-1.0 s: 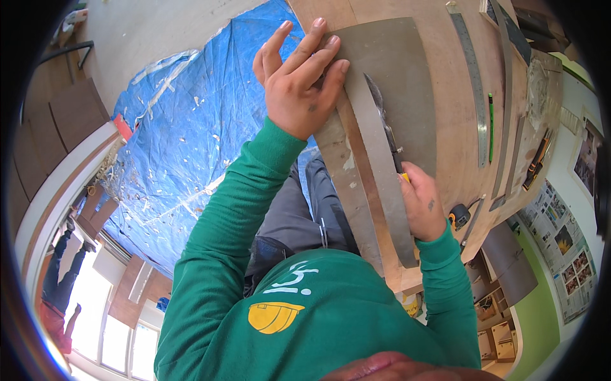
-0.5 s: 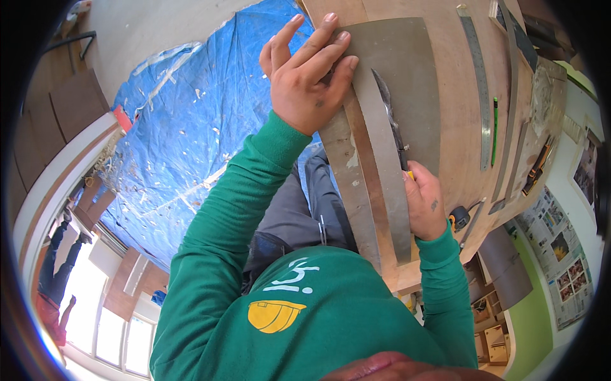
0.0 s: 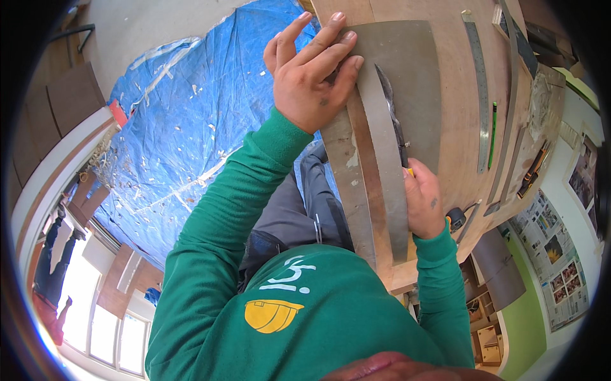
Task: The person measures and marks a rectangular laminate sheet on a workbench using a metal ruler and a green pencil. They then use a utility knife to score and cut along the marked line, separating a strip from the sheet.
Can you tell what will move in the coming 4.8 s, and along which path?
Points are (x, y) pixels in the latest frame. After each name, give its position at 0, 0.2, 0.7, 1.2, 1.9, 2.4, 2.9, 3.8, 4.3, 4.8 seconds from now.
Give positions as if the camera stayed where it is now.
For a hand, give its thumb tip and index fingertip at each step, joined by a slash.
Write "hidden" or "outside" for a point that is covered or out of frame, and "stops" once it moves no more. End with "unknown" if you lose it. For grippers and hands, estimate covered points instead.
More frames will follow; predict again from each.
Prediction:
yellow-handled tin snips: (402, 145) (401, 143) (399, 141) (400, 138) (398, 132) (397, 127) (397, 121) (393, 112) (391, 108) (411, 115)
right hand: (397, 170)/(393, 169) (397, 168)/(392, 168) (397, 163)/(393, 164) (397, 159)/(394, 164) (397, 152)/(393, 161) (397, 147)/(396, 160) (398, 143)/(397, 160) (397, 133)/(397, 154) (396, 128)/(395, 149) (416, 134)/(405, 144)

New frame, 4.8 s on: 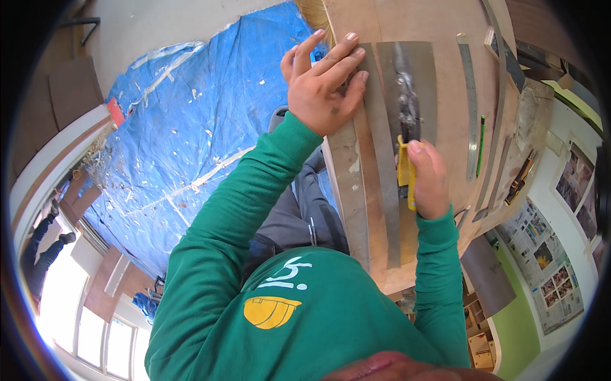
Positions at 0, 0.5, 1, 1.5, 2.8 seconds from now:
yellow-handled tin snips: (410, 126) (438, 224) (416, 255) (428, 261) (428, 261)
narrow grey laminate strip: (384, 150) (362, 175) (362, 175) (362, 175) (373, 176)
left hand: (359, 76)/(359, 52) (335, 63)/(316, 25) (291, 217)/(285, 199) (341, 281)/(338, 266) (351, 136)/(373, 134)
right hand: (412, 143)/(402, 152) (424, 240)/(427, 221) (399, 258)/(423, 255) (407, 254)/(432, 257) (389, 281)/(398, 279)

